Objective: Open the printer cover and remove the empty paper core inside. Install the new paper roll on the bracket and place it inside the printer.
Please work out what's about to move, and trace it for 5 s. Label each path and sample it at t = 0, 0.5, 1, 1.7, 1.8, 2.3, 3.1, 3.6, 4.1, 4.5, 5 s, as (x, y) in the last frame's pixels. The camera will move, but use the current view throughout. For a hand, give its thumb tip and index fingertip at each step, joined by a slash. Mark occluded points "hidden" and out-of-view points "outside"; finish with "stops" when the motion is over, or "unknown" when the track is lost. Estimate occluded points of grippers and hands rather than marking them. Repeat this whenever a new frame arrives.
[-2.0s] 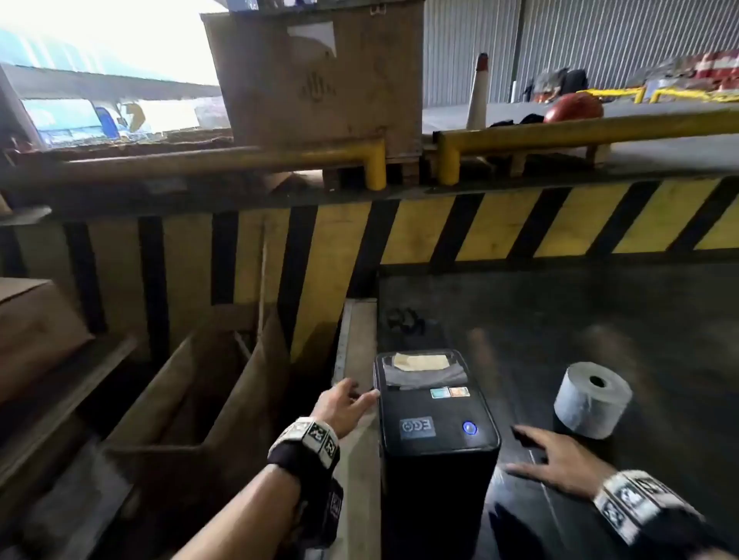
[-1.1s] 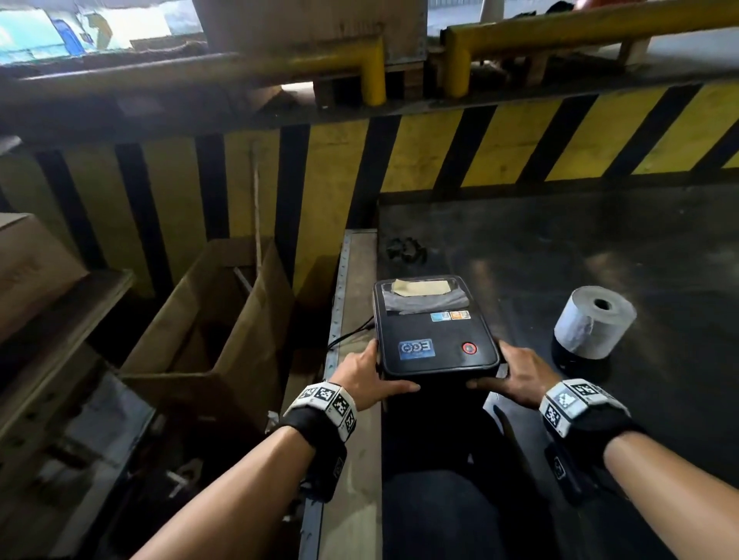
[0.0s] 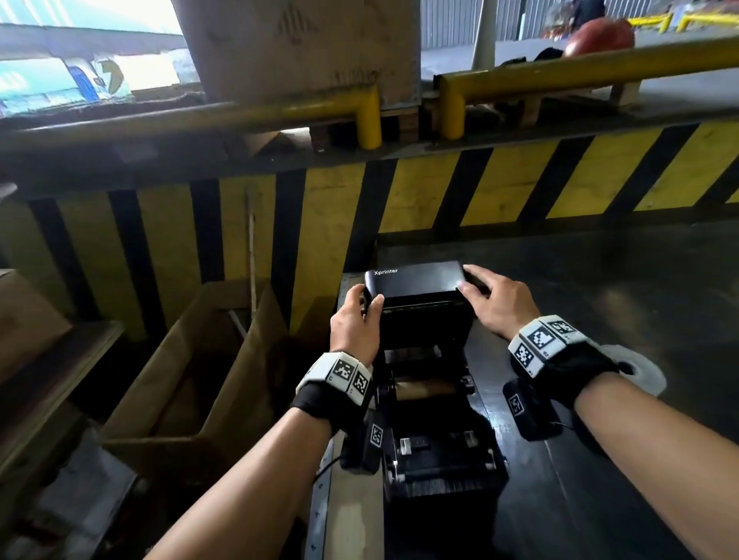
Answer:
white paper roll: (637, 372) (637, 372) (637, 372) (637, 372) (637, 372) (637, 372) (637, 372) (637, 372) (637, 372) (637, 372) (619, 380)
brown cardboard core: (425, 389) (425, 389) (425, 389) (522, 431) (560, 461) (653, 491) (653, 515) (624, 520) (633, 547) (643, 543) (647, 532)
black roll spindle with flange: (457, 387) (457, 387) (450, 387) (571, 447) (618, 480) (714, 507) (702, 513) (723, 496) (711, 542) (693, 536) (693, 536)
black spindle end disc: hidden hidden (390, 390) (469, 422) (502, 448) (570, 484) (573, 532) hidden hidden hidden hidden
left hand: (380, 295)/(365, 284) (397, 329)/(359, 297) (404, 402)/(389, 377) (474, 439)/(476, 412) (506, 471)/(508, 453) (585, 504)/(566, 471) outside/(563, 486) (598, 545)/(569, 509) outside/(584, 543) (613, 524)/(579, 498) (587, 411)/(566, 385)
right hand: (459, 284)/(464, 269) (450, 316)/(475, 270) (449, 409)/(447, 366) (592, 442)/(576, 428) (631, 470)/(621, 468) (721, 500)/(701, 495) (693, 494)/(677, 491) outside/(728, 476) (736, 514)/(720, 507) (728, 479)/(717, 472) (610, 386)/(611, 355)

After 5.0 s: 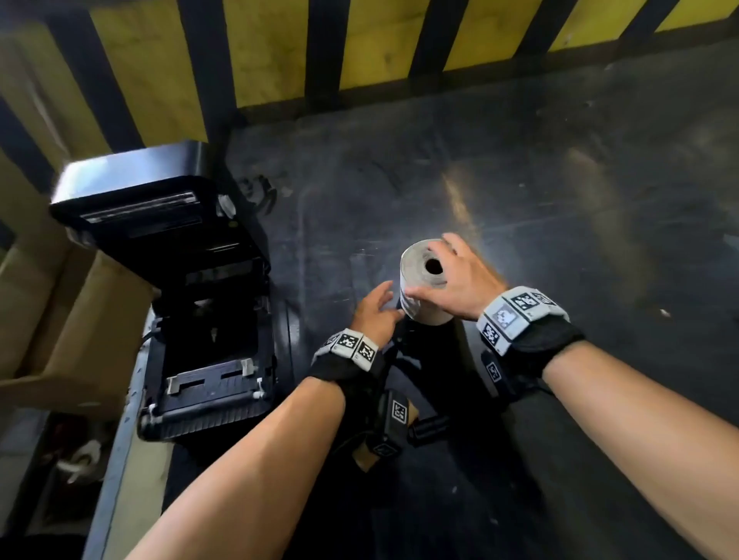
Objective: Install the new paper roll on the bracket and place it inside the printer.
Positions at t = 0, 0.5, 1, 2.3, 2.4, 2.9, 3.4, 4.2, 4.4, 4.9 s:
white paper roll: (428, 281) (441, 296) (429, 303) (393, 352) (393, 354) (390, 357) (390, 349) (402, 357) (400, 353) (402, 312)
black roll spindle with flange: (433, 430) (433, 430) (433, 430) (433, 430) (433, 430) (433, 430) (433, 430) (459, 424) (466, 427) (568, 332)
small white tape piece: hidden hidden (439, 309) (397, 356) (397, 356) (409, 364) (488, 339) (491, 357) stops
left hand: (399, 315)/(390, 286) (416, 307)/(410, 280) (413, 301)/(392, 267) (389, 339)/(368, 310) (388, 343)/(368, 316) (381, 338)/(362, 315) (388, 335)/(364, 308) (419, 366)/(379, 312) (412, 353)/(379, 312) (400, 317)/(371, 272)
right hand: (406, 291)/(427, 252) (430, 273)/(438, 254) (474, 266)/(463, 255) (404, 337)/(404, 327) (403, 340)/(403, 339) (418, 366)/(417, 374) (484, 340)/(491, 338) (480, 402)/(489, 377) (485, 407)/(493, 394) (587, 310)/(599, 296)

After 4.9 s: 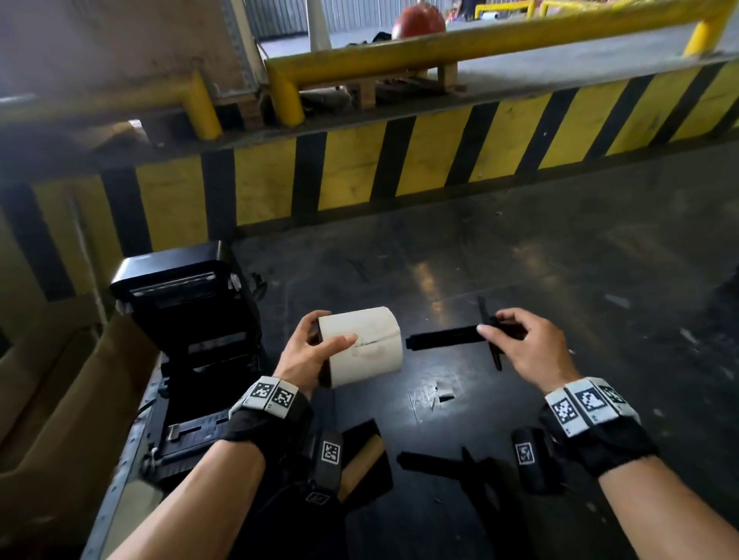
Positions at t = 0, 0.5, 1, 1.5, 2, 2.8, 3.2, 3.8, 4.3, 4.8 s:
white paper roll: (361, 345) (343, 326) (361, 335) (357, 354) (361, 396) (362, 415) (354, 402) (287, 375) (196, 376) (161, 347)
black roll spindle with flange: (462, 336) (434, 316) (414, 330) (404, 349) (402, 389) (396, 401) (394, 392) (327, 380) (235, 375) (197, 338)
black spindle end disc: hidden hidden hidden hidden hidden (319, 474) (292, 405) (236, 369) (153, 378) (113, 363)
left hand: (356, 338)/(337, 315) (329, 320)/(317, 296) (346, 333)/(340, 300) (343, 357)/(335, 316) (332, 396)/(316, 363) (304, 488)/(301, 477) (287, 402)/(291, 396) (222, 366)/(242, 349) (150, 370)/(176, 358) (127, 341)/(154, 349)
right hand: (480, 328)/(489, 321) (448, 311)/(457, 306) (407, 321)/(402, 318) (381, 313)/(371, 315) (374, 366)/(369, 362) (371, 381)/(368, 373) (371, 369)/(364, 368) (300, 347)/(297, 351) (206, 351)/(200, 353) (198, 310)/(192, 307)

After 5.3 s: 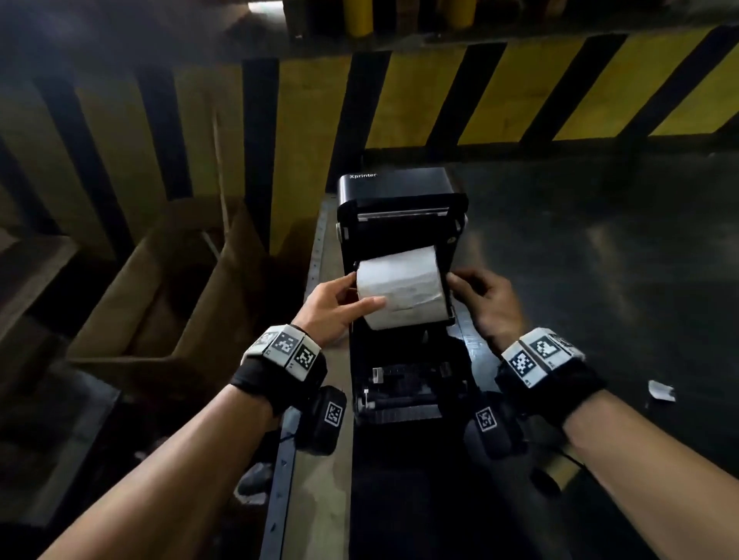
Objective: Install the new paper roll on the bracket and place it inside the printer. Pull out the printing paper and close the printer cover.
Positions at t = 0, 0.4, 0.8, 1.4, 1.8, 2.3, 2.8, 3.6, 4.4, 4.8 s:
white paper roll: (402, 289) (398, 299) (406, 311) (405, 317) (407, 318) stops
black roll spindle with flange: (446, 285) (441, 299) (446, 308) (444, 311) (447, 312) hidden hidden hidden hidden hidden
black spindle end disc: (356, 292) (358, 297) (367, 310) (365, 318) (367, 317) hidden hidden hidden hidden hidden
left hand: (383, 302)/(381, 281) (388, 311)/(357, 275) (394, 324)/(362, 284) (398, 336)/(366, 300) (393, 326)/(363, 304) (387, 333)/(373, 336) (387, 356)/(377, 369) (386, 362)/(375, 364) (401, 376)/(395, 358) (396, 376)/(393, 371)
right hand: (446, 275)/(441, 276) (437, 304)/(437, 294) (442, 315)/(437, 306) (443, 316)/(438, 307) (439, 314)/(452, 331) (434, 332)/(445, 348) (436, 349)/(441, 359) (435, 354)/(439, 357) (436, 361)/(442, 356) (439, 359)/(451, 351)

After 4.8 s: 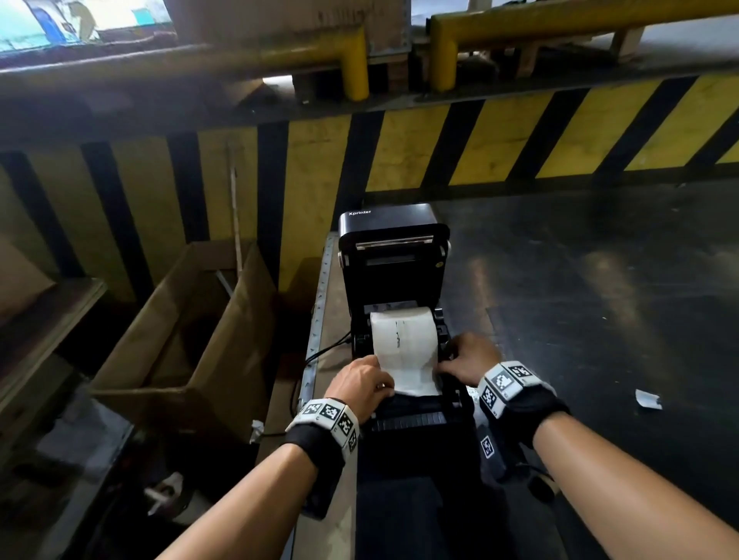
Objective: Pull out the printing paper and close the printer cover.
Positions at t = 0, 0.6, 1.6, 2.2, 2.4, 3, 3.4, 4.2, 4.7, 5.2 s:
left hand: (395, 387)/(392, 384) (395, 387)/(392, 386) (383, 377)/(375, 377) (388, 389)/(388, 386) (389, 386)/(389, 386) (394, 402)/(390, 404) (391, 437)/(386, 432) (396, 473)/(394, 468) (342, 252)/(327, 243) (359, 221)/(344, 218)
right hand: (433, 371)/(445, 365) (434, 392)/(435, 390) (439, 363)/(442, 366) (425, 392)/(428, 387) (423, 391)/(429, 390) (431, 408)/(437, 407) (443, 428)/(446, 428) (453, 476)/(458, 474) (448, 278)/(454, 269) (422, 216)/(435, 206)

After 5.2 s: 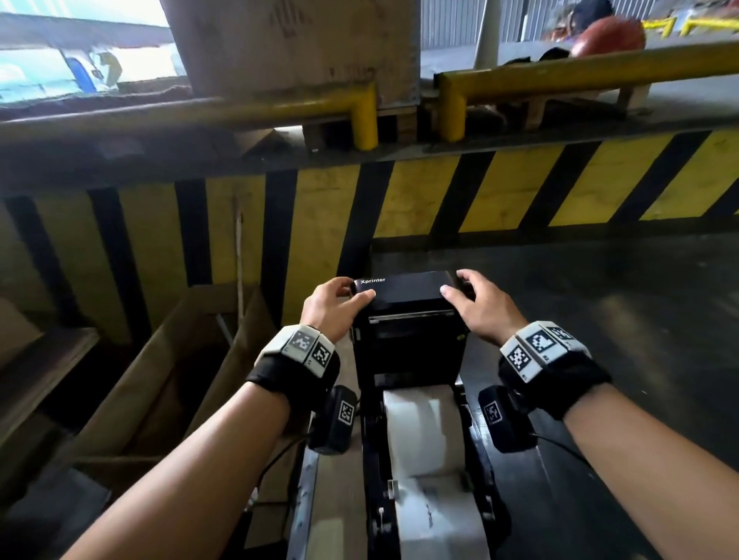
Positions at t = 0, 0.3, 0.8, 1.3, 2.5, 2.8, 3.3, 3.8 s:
black label printer cover: (409, 318) (413, 326) (432, 433) (432, 446) (433, 453) stops
left hand: (372, 290)/(355, 284) (379, 319)/(356, 300) (399, 525)/(378, 448) (417, 523)/(388, 439) (413, 520)/(385, 447) (413, 519)/(384, 444) (415, 519)/(382, 439) (415, 523)/(390, 452)
right hand: (443, 286)/(456, 273) (455, 317)/(471, 291) (493, 516)/(499, 454) (464, 528)/(493, 431) (467, 524)/(493, 435) (470, 521)/(494, 435) (467, 512)/(492, 436) (463, 525)/(484, 444)

